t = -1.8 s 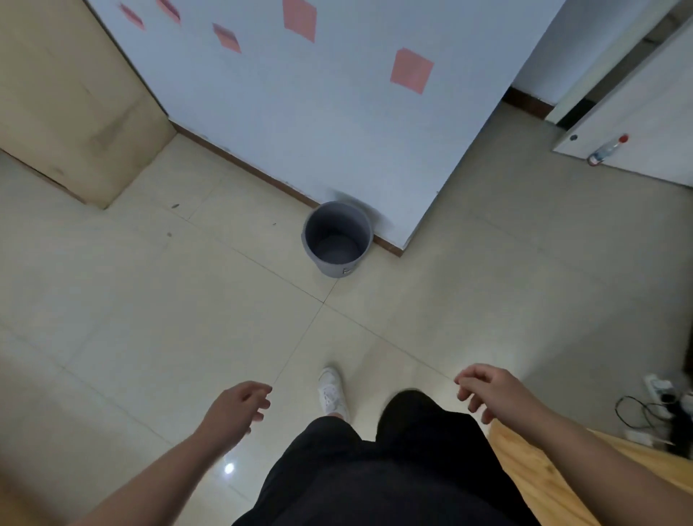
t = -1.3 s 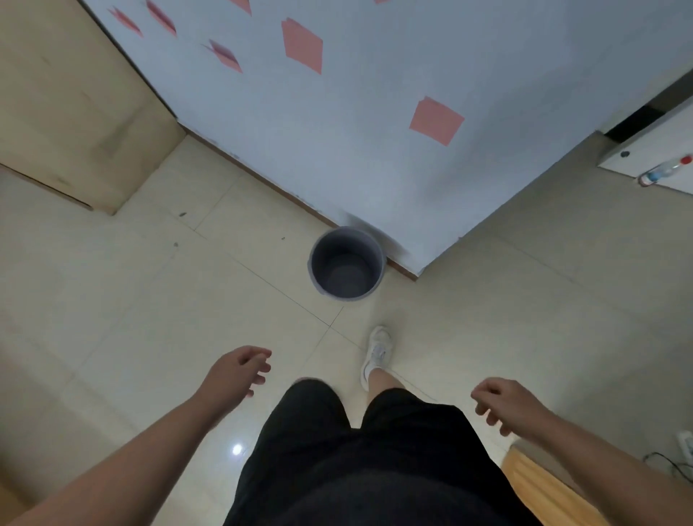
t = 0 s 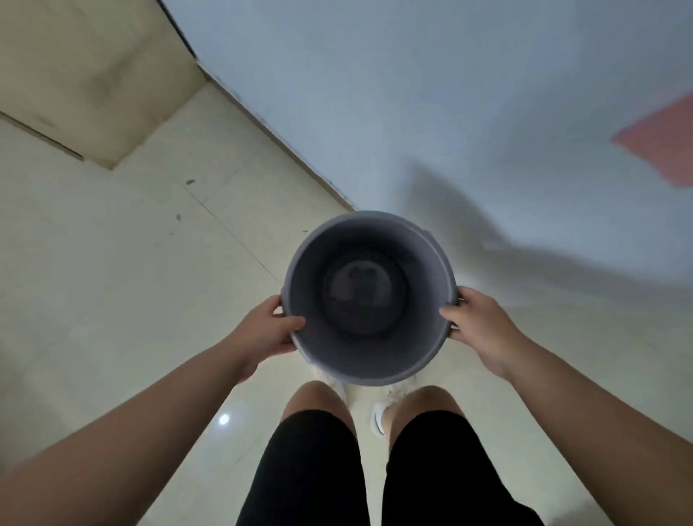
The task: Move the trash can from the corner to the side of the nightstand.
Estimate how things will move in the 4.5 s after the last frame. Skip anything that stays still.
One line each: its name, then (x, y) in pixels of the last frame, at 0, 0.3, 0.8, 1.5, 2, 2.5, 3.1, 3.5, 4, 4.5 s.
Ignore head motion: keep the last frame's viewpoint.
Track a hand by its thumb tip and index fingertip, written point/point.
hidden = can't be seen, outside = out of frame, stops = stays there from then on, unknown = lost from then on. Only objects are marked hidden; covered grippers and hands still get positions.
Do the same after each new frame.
gray plastic trash can: (369, 297) (305, 356) (16, 525) outside outside outside outside outside outside outside
left hand: (302, 322)/(300, 302) (160, 465)/(159, 413) outside outside outside outside outside outside outside outside
right hand: (443, 313)/(432, 301) (444, 354)/(420, 335) (106, 478)/(53, 478) outside outside outside outside outside outside outside

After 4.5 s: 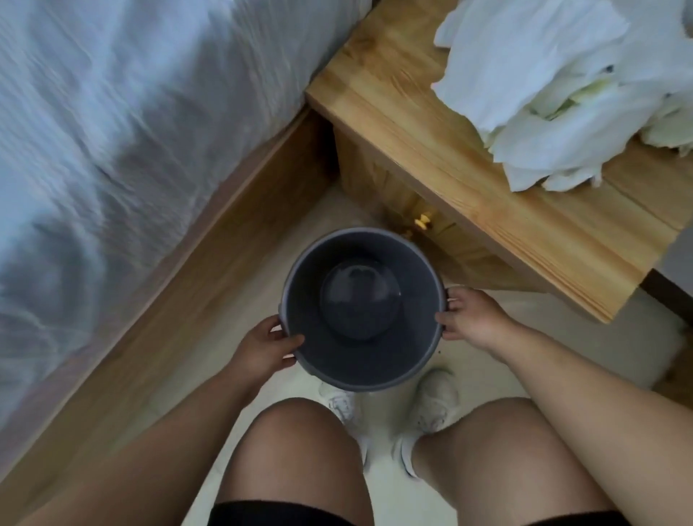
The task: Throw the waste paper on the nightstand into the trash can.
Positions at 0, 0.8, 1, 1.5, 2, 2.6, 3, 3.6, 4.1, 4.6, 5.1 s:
white tissue piece: (500, 70) (500, 70) (500, 70) (495, 86) (423, 186) (359, 356) (364, 314) stops
white tissue piece: hidden (631, 91) (631, 91) (564, 116) (656, 57) (389, 292) (372, 282) stops
white tissue piece: (568, 136) (568, 136) (568, 136) (568, 136) (568, 136) (568, 136) (568, 136) (560, 162) (553, 164) (491, 168) (484, 229)
crumpled pale yellow paper ball: (671, 126) (671, 126) (671, 126) (671, 126) (671, 126) (671, 126) (671, 126) (671, 126) (680, 154) outside (595, 273)
left hand: (300, 341)/(293, 323) (457, 382)/(471, 363) (635, 174)/(620, 160) (545, 36)/(516, 12) (452, 136)/(490, 98) (340, 388)/(358, 381) (365, 355)/(369, 335) (603, 135)/(550, 83) (633, 84)/(617, 86) (617, 59)/(655, 61) (545, 174)/(571, 148)
right hand: (439, 320)/(438, 301) outside outside (672, 70)/(641, 77) outside (406, 287)/(399, 278) (477, 285)/(452, 268) outside outside outside outside

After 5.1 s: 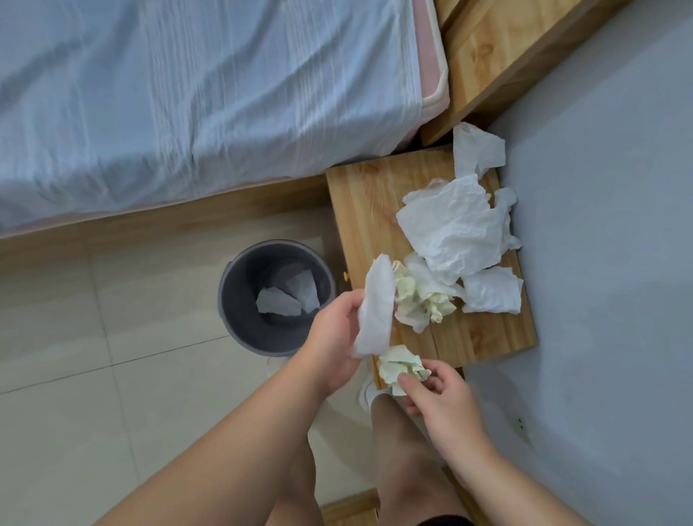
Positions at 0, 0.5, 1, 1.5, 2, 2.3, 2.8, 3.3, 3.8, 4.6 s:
white tissue piece: (376, 306) (272, 325) (270, 278) (270, 278) (270, 278) (270, 278) (270, 278) hidden hidden hidden
crumpled pale yellow paper ball: (402, 368) (336, 328) (291, 270) stops
crumpled pale yellow paper ball: (403, 282) (403, 282) (403, 282) (387, 286) (375, 286) (349, 295) (266, 324) (271, 301) stops
crumpled pale yellow paper ball: (437, 306) (437, 306) (437, 306) (434, 309) (444, 315) (433, 319) (327, 319) (307, 300) stops
white tissue piece: (429, 278) (429, 278) (429, 278) (429, 278) (429, 278) (429, 278) (429, 278) (429, 278) (415, 306) (500, 313)
left hand: (367, 301)/(389, 298) (242, 320)/(250, 318) (262, 322)/(257, 313) (404, 296)/(385, 265) (387, 282)/(387, 273) (359, 293)/(358, 281) (252, 329)/(250, 322) (246, 330)/(242, 324) (375, 315)/(373, 307) (409, 315)/(409, 304)
right hand: (398, 375)/(408, 365) (315, 334)/(325, 325) (327, 339)/(330, 324) (423, 309)/(452, 302) (465, 312)/(470, 314) (459, 319)/(459, 317) (323, 319)/(327, 319) (300, 322)/(308, 307) (415, 319)/(445, 295) (510, 328)/(492, 337)

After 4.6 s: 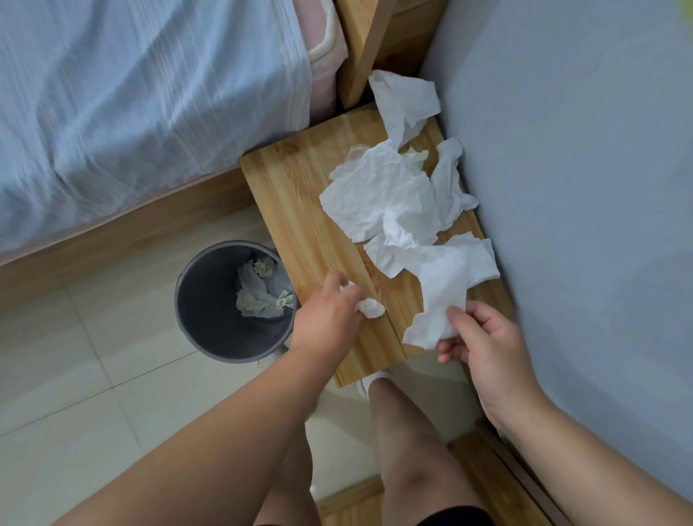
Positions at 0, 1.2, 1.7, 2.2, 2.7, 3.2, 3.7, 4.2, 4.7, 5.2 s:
small white tissue scrap: (366, 305) (207, 321) hidden hidden hidden hidden hidden hidden hidden hidden
white tissue piece: (439, 293) (223, 301) hidden hidden hidden hidden hidden hidden hidden hidden
white tissue piece: (401, 228) (401, 228) (401, 228) (385, 239) (334, 262) (247, 311) (248, 285) (248, 285) hidden hidden
white tissue piece: (478, 258) (478, 258) (478, 258) (444, 287) (460, 282) (247, 319) (245, 302) hidden hidden hidden
white tissue piece: (371, 193) (371, 193) (371, 193) (371, 193) (371, 193) (371, 193) (371, 193) (371, 193) (385, 238) (243, 281)
white tissue piece: hidden hidden hidden (400, 252) (400, 252) (400, 252) (400, 252) (400, 252) (421, 286) (333, 298)
left hand: (357, 305)/(358, 292) (188, 327)/(198, 329) (342, 258)/(333, 238) (369, 251)/(374, 220) (329, 260)/(327, 264) (181, 333)/(192, 323) (205, 342)/(204, 322) (350, 239)/(340, 207) (353, 251)/(358, 238) (225, 298)/(241, 307)
right hand: (452, 308)/(437, 320) (250, 324)/(247, 331) (420, 289)/(426, 273) (472, 297)/(467, 299) (464, 292)/(470, 320) (257, 315)/(264, 331) (251, 327)/(250, 334) (398, 263)/(422, 225) (437, 291)/(441, 303) (348, 307)/(362, 332)

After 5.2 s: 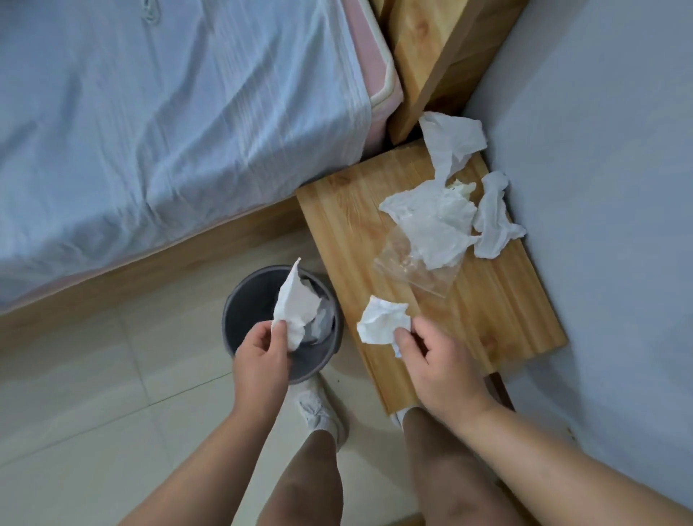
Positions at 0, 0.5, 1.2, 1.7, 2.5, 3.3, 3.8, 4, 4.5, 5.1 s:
white tissue piece: (295, 304) (269, 330) (290, 312) (290, 312) hidden hidden hidden hidden hidden hidden
white tissue piece: (383, 322) (294, 326) (308, 298) (308, 298) hidden hidden hidden hidden hidden hidden
clear plastic wrapper: (417, 267) (417, 267) (417, 267) (422, 277) (254, 330) hidden hidden hidden hidden hidden
long twisted white tissue: (495, 216) (495, 216) (495, 216) (491, 243) (282, 342) hidden hidden hidden hidden hidden
white tissue piece: (435, 240) (435, 240) (435, 240) (435, 240) (435, 240) (435, 240) (380, 284) (352, 284) (252, 346) (299, 320)
white tissue piece: (422, 206) (422, 206) (422, 206) (422, 206) (422, 206) (422, 206) (420, 228) (401, 258) (283, 318) (273, 294)
left hand: (278, 320)/(294, 329) (245, 350)/(250, 346) (412, 279)/(400, 256) (404, 281)/(401, 264) (249, 337)/(252, 361) (379, 288)/(369, 267) (371, 288)/(372, 289) (348, 285)/(352, 289) (248, 349)/(251, 348) (288, 301)/(292, 297)
right hand: (401, 331)/(415, 356) (295, 336)/(298, 347) (476, 266)/(475, 249) (485, 260)/(484, 260) (284, 343)/(293, 351) (447, 245)/(469, 220) (438, 265)/(441, 273) (403, 290)/(409, 301) (297, 332)/(305, 341) (328, 293)/(325, 297)

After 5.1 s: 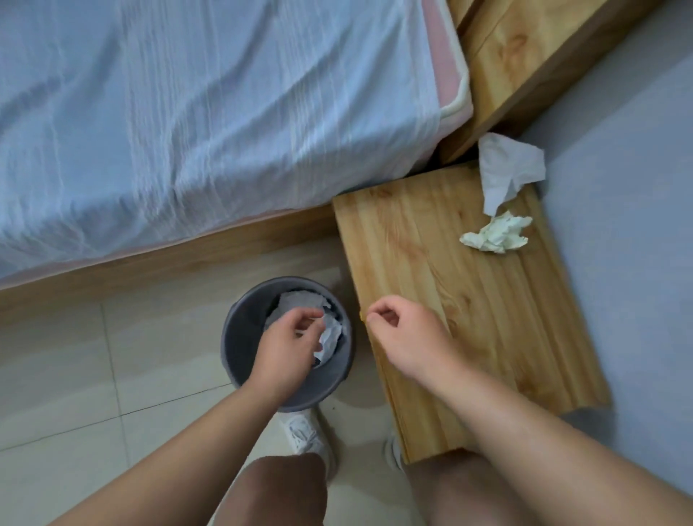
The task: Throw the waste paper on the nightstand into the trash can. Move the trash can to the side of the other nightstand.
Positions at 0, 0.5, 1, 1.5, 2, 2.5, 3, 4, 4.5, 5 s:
gray plastic trash can: (286, 343) (286, 343) (286, 343) (286, 343) (286, 343) (286, 350) outside hidden hidden hidden
white tissue sheet: (508, 168) (521, 172) (438, 270) (277, 344) (279, 334) stops
crumpled pale yellow paper ball: (498, 233) (488, 237) (457, 318) (341, 339) (314, 324) stops
left hand: (319, 316)/(323, 312) (509, 182)/(543, 133) (437, 273)/(440, 278) (268, 354)/(279, 357) (231, 372)/(229, 364) (235, 379)/(231, 368) outside unknown
right hand: (370, 314)/(367, 318) (487, 247)/(527, 192) (484, 325)/(486, 320) (328, 346)/(345, 348) (335, 360)/(346, 358) (330, 351)/(346, 341) (184, 497)/(205, 406) unknown

